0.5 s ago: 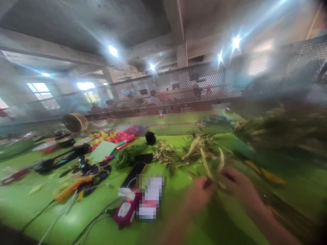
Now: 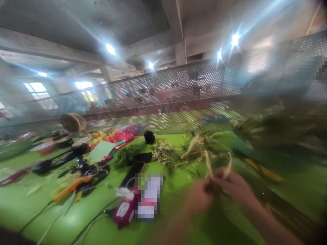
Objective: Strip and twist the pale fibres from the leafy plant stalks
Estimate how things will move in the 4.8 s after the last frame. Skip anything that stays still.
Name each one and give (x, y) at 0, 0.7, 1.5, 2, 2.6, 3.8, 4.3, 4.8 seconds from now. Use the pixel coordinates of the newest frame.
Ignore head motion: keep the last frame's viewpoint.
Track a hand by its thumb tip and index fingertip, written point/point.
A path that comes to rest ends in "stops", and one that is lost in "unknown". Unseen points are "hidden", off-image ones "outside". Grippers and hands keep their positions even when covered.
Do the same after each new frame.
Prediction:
leafy stalk with pale strips: (216, 180) (206, 174) (211, 176) (210, 173) (209, 175) (214, 178) (215, 182) (213, 180)
left hand: (220, 194)/(221, 191) (206, 172)/(208, 176) (213, 181)/(214, 181) (207, 178)/(209, 178) (206, 175)/(208, 178) (215, 191)/(219, 192) (215, 197)/(222, 198) (216, 193)/(220, 194)
right hand: (212, 177)/(215, 182) (211, 179)/(211, 182) (215, 174)/(215, 175) (216, 172)/(215, 173) (214, 176)/(212, 177) (214, 177)/(213, 178) (222, 169)/(222, 168) (226, 165)/(224, 161)

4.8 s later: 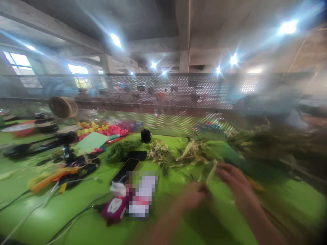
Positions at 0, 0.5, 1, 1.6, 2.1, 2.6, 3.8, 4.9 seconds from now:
leafy stalk with pale strips: (207, 184) (204, 178) (205, 178) (206, 180) (207, 182) (200, 176) (194, 172) (194, 170)
left hand: (208, 196)/(211, 197) (209, 186)/(208, 188) (205, 182)/(208, 183) (208, 185)/(210, 184) (208, 191)/(213, 189) (201, 177)/(202, 179) (196, 171)/(196, 169) (195, 172)/(194, 168)
right hand: (221, 170)/(219, 167) (226, 168)/(221, 165) (213, 176)/(211, 177) (210, 179)/(209, 179) (221, 173)/(222, 173) (211, 177)/(209, 178) (200, 186)/(197, 182) (203, 191)/(195, 183)

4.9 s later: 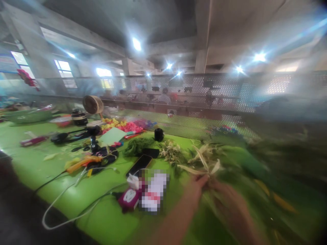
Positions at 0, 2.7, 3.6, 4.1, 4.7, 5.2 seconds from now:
leafy stalk with pale strips: (208, 174) (214, 181) (214, 185) (218, 188) (220, 189) (216, 191)
right hand: (217, 198)/(209, 188) (231, 185)/(224, 178) (220, 190)/(219, 190) (217, 189)/(219, 194) (231, 185)/(229, 185) (222, 195)/(221, 200)

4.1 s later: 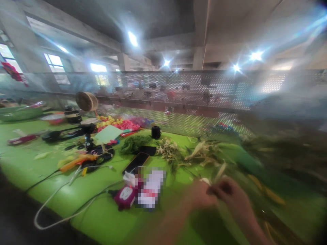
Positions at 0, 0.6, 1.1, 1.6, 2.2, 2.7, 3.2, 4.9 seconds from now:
left hand: (214, 197)/(213, 199) (214, 197)/(219, 200) (213, 197)/(216, 198) (214, 194)/(211, 187) (206, 186)/(212, 183) (211, 186)/(210, 181) (210, 185)/(212, 182) (210, 183)/(210, 181)
right hand: (213, 185)/(215, 189) (226, 181)/(224, 180) (217, 190)/(216, 195) (220, 186)/(220, 192) (218, 187)/(219, 190) (220, 186)/(219, 186) (220, 187)/(219, 187) (216, 184)/(221, 178)

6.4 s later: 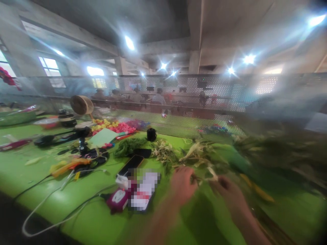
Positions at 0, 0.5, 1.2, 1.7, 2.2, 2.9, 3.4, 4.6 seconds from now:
leafy stalk with pale strips: (207, 179) (207, 184) (212, 187) (209, 178) (212, 177) (213, 178) (212, 179) (201, 176)
left hand: (193, 181)/(195, 178) (202, 188)/(202, 193) (205, 192)/(208, 198) (202, 186)/(202, 193) (205, 187)/(208, 191) (203, 187)/(205, 190) (206, 183)/(207, 181) (203, 177)/(201, 179)
right hand: (212, 180)/(213, 184) (211, 183)/(208, 176) (225, 175)/(223, 172) (210, 181)/(207, 184) (215, 179)/(212, 182) (213, 181)/(209, 181) (211, 180)/(208, 181) (207, 184)/(206, 183)

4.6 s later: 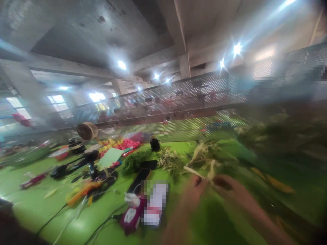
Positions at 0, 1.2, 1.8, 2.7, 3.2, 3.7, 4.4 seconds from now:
leafy stalk with pale strips: (207, 179) (218, 189) (217, 185) (210, 182) (208, 183) stops
left hand: (209, 179)/(209, 182) (232, 202)/(234, 206) (224, 190)/(225, 194) (208, 178)/(210, 181) (205, 178)/(207, 178) stops
right hand: (215, 186)/(214, 185) (219, 184)/(220, 188) (227, 175)/(223, 170) (216, 184)/(218, 191) (219, 182)/(219, 184) unknown

